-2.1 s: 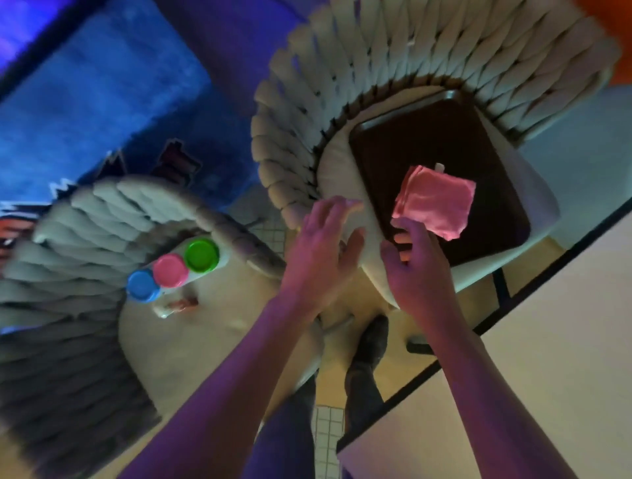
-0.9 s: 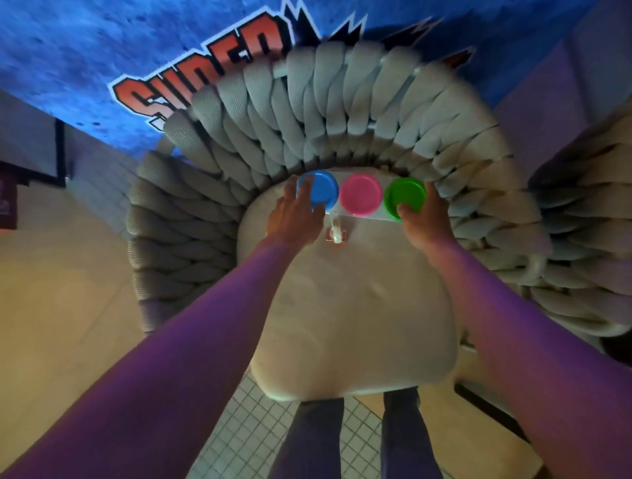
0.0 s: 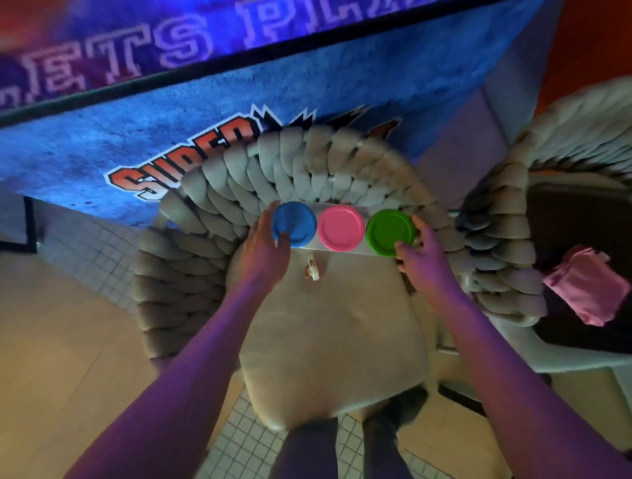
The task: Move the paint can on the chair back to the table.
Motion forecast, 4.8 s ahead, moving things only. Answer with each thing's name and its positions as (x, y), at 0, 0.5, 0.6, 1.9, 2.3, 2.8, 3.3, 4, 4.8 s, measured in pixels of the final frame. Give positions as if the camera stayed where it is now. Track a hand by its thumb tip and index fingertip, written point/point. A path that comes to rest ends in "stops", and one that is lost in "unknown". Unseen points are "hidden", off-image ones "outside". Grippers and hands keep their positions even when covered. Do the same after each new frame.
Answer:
set of three containers with blue, pink and green lids: (341, 228) (521, 347) (562, 386) hidden hidden hidden outside outside outside
left hand: (284, 232)/(277, 201) (417, 316)/(414, 268) (449, 342)/(446, 289) outside unknown
right hand: (394, 242)/(410, 216) (569, 389)/(607, 356) (606, 423)/outside unknown

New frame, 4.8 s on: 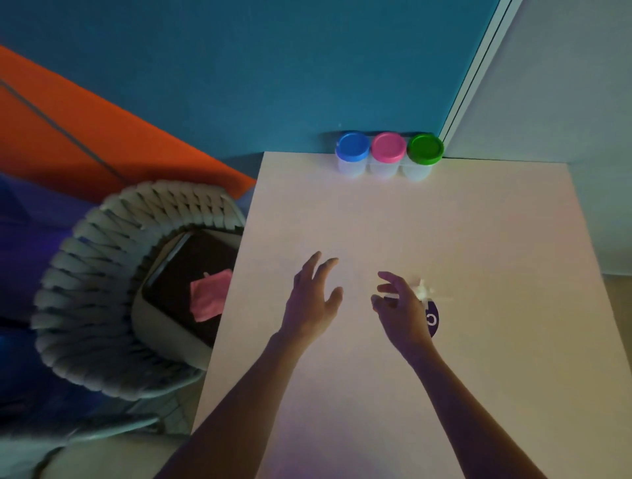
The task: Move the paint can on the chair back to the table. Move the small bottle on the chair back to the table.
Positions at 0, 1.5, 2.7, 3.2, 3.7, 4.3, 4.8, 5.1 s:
left hand: (344, 285)/(335, 256) outside outside outside outside outside outside outside
right hand: (375, 297)/(378, 275) outside outside outside outside outside outside outside

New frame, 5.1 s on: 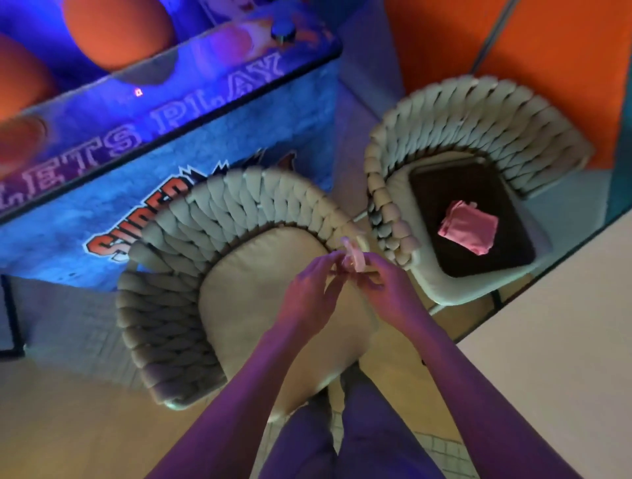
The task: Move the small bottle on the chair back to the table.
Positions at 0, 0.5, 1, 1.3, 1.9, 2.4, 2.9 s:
small bottle with white spray top: (354, 259) (488, 308) outside outside outside outside outside
left hand: (342, 278)/(343, 253) (464, 324)/(480, 292) outside outside outside outside outside
right hand: (351, 274)/(346, 259) (481, 332)/(486, 307) outside outside outside outside outside

